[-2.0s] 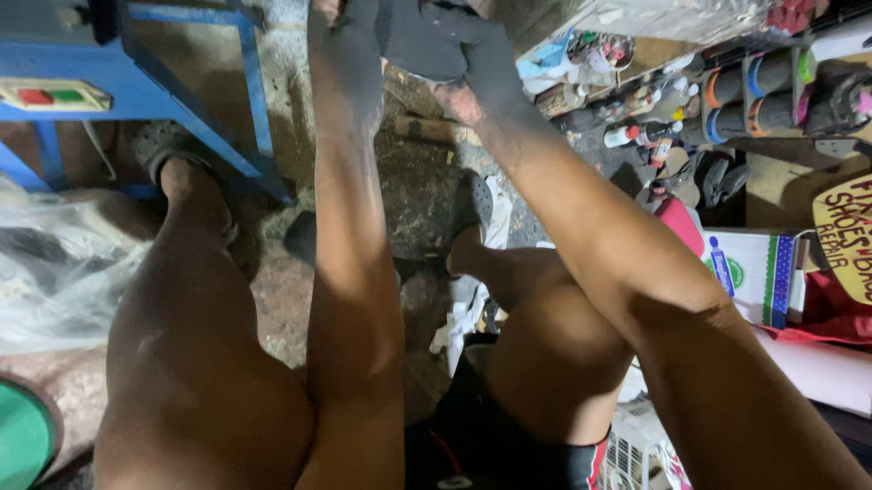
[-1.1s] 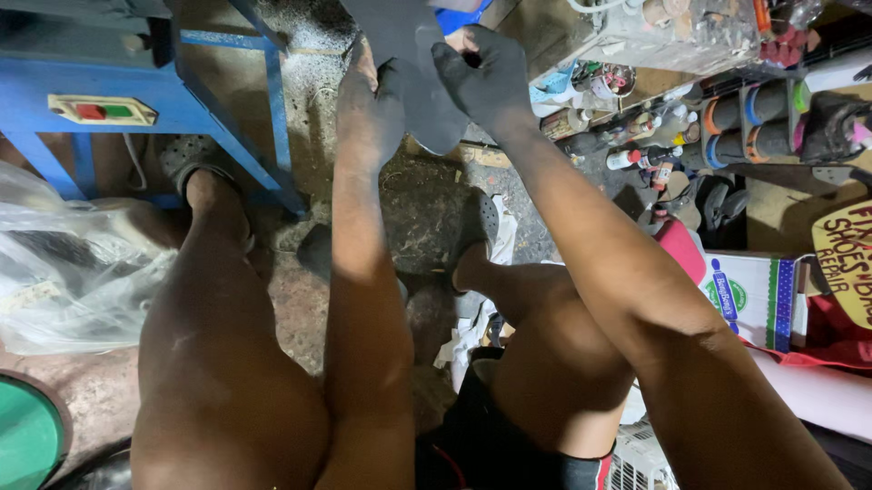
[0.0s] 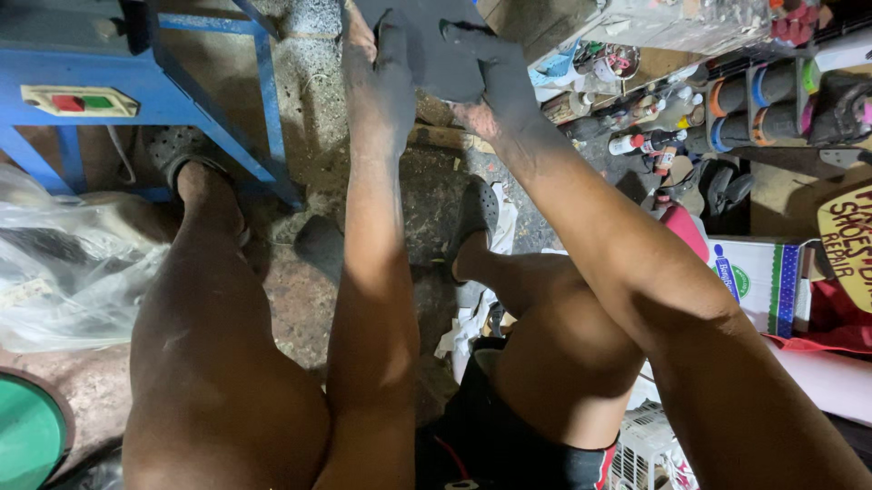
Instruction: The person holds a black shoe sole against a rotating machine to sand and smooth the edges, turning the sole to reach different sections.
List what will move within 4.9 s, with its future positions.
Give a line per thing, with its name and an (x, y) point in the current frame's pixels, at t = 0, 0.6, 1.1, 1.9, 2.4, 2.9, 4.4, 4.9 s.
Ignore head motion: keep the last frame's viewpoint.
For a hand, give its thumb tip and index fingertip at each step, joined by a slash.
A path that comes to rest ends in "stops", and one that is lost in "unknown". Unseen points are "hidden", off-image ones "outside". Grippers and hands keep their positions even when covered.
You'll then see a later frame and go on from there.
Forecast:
black shoe sole: (429, 34) (425, 47) (426, 42) (421, 64) (419, 44) (423, 51) (411, 58) (421, 54)
left hand: (385, 19)/outside (383, 23)/outside (392, 18)/outside (404, 52)/(394, 12) outside (387, 22)/outside (381, 30)/outside (380, 20)/outside
right hand: (461, 41)/(445, 25) (440, 43)/(420, 20) (447, 36)/(427, 11) (456, 27)/(458, 13) (443, 36)/(424, 21) (449, 38)/(425, 26) (430, 49)/(421, 22) (442, 33)/(420, 19)

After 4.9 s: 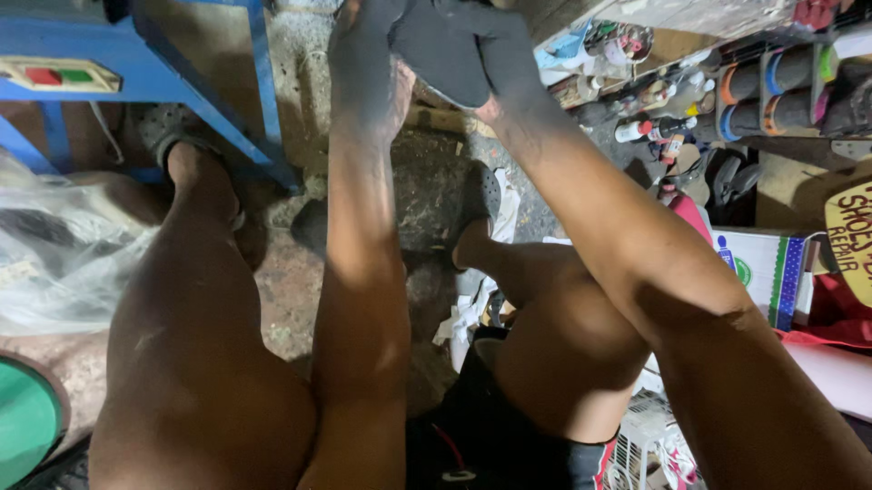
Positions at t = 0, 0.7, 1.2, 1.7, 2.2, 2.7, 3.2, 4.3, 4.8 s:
black shoe sole: (429, 38) (430, 54) (439, 49) (444, 27) (433, 57) (426, 50) (433, 30) (429, 15) (418, 68)
left hand: (386, 1)/outside (381, 1)/outside outside unknown
right hand: (453, 16)/(430, 0) (447, 31)/(431, 7) (456, 14)/(431, 3) outside (458, 14)/outside (451, 17)/(447, 7) outside outside (451, 67)/(431, 23)

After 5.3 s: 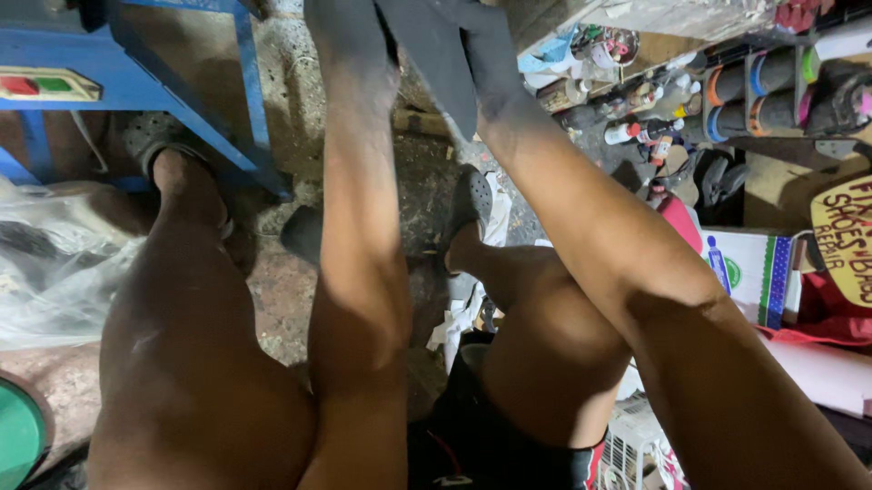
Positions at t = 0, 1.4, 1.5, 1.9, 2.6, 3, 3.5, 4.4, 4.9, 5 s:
black shoe sole: (433, 48) (433, 71) (432, 74) (431, 148) (557, 169) (589, 133) (572, 187) (430, 145) (401, 45) (394, 40)
left hand: outside (359, 13)/(380, 6) (368, 37)/(388, 33) (407, 143)/(403, 133) (519, 213)/(501, 201) (537, 174)/(504, 144) (535, 164)/(529, 173) (381, 115)/(394, 115) outside outside
right hand: (445, 11)/(417, 7) (446, 26)/outside (452, 11)/(436, 6) (461, 120)/(460, 122) (577, 205)/(572, 178) (610, 175)/(604, 150) (635, 175)/(638, 197) (456, 155)/(439, 125) (432, 40)/(420, 16) (430, 19)/outside

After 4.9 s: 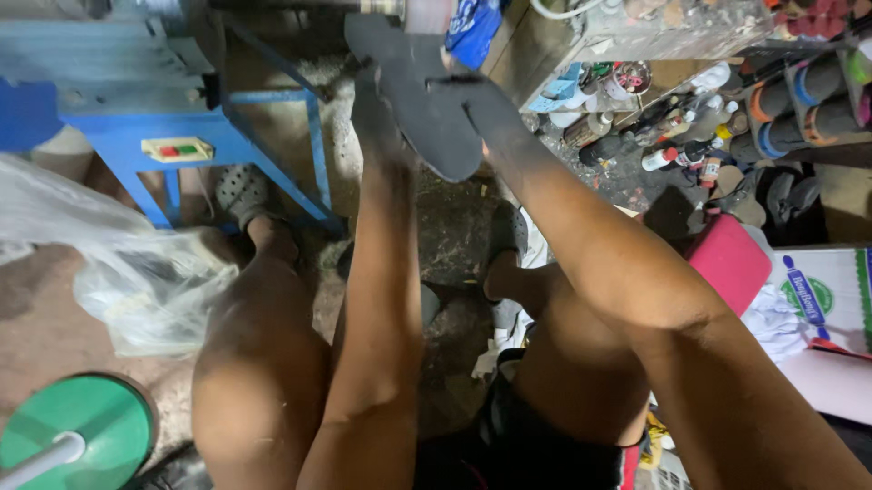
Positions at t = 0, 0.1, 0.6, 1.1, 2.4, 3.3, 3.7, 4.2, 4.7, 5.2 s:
black shoe sole: (420, 98) (415, 96) (422, 83) (413, 91) (429, 96) (427, 104) (425, 115) stops
left hand: (389, 72)/(406, 69) (380, 61)/(398, 55) (379, 47)/(405, 36) (361, 50)/(374, 43) (385, 51)/(392, 32) (389, 69)/(394, 47) (379, 69)/(384, 65) (381, 69)/(391, 68) (384, 82)/(388, 72) (395, 88)/(402, 72)
right hand: (437, 90)/(431, 79) (434, 78)/(429, 68) (436, 66)/(425, 59) (423, 76)/(412, 61) (426, 65)/(415, 66) (429, 66)/(417, 62) (428, 70)/(420, 62) (426, 61)/(413, 56) (422, 57)/(413, 44) (428, 65)/(406, 63)

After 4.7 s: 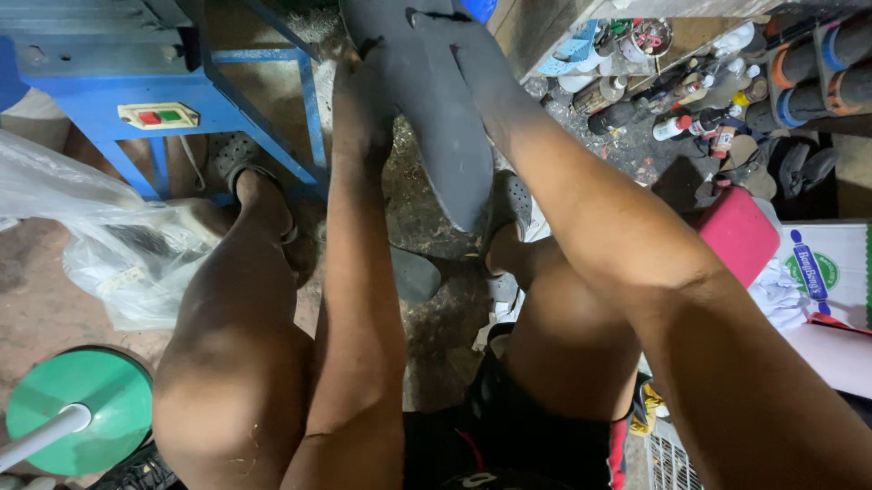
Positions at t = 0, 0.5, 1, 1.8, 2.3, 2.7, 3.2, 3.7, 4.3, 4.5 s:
black shoe sole: (431, 95) (431, 95) (423, 100) (425, 109) (418, 98) (418, 108) (407, 110) (434, 137) (302, 166) (260, 175)
left hand: (377, 52)/(382, 38) (391, 62)/(399, 41) (374, 49)/(380, 27) (382, 68)/(370, 43) (382, 63)/(382, 44) (375, 52)/(373, 47) (376, 62)/(381, 41) (162, 317)/(162, 299) (158, 356)/(158, 337) (212, 241)/(213, 220)
right hand: (423, 22)/(412, 4) (431, 34)/(403, 29) (426, 25)/(415, 11) (429, 30)/(422, 10) (449, 15)/(439, 12) (431, 35)/(436, 30) (433, 31)/(413, 29) (196, 133)/(184, 134) (172, 153)/(164, 150) (261, 109)/(248, 104)

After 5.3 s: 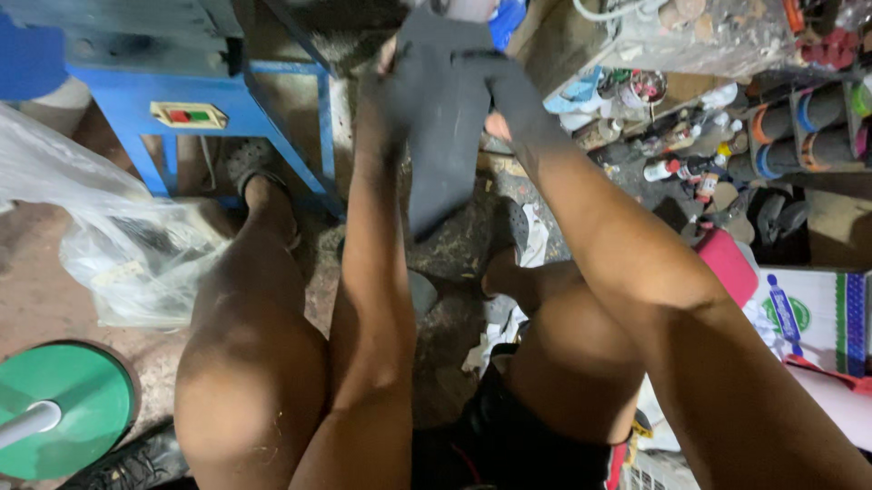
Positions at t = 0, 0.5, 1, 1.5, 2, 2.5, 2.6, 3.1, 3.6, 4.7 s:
black shoe sole: (444, 120) (463, 126) (450, 86) (404, 88) (375, 82) (393, 43) (380, 40) (380, 37) (394, 52) (416, 47)
left hand: (423, 54)/(435, 27) (444, 66)/(463, 37) (428, 66)/(437, 101) (432, 84)/(449, 79) (437, 54)/(459, 66) (415, 37)/(439, 59) (417, 26)/(436, 47) (407, 22)/(437, 27) (419, 44)/(440, 56) (438, 67)/(451, 62)
right hand: (471, 62)/(460, 55) (483, 58)/(471, 50) (498, 42)/(485, 47) (478, 33)/(476, 28) (483, 43)/(477, 37) (500, 28)/(487, 26) (502, 23)/(490, 19) (494, 19)/(480, 28) (501, 60)/(492, 63) (510, 72)/(502, 70)

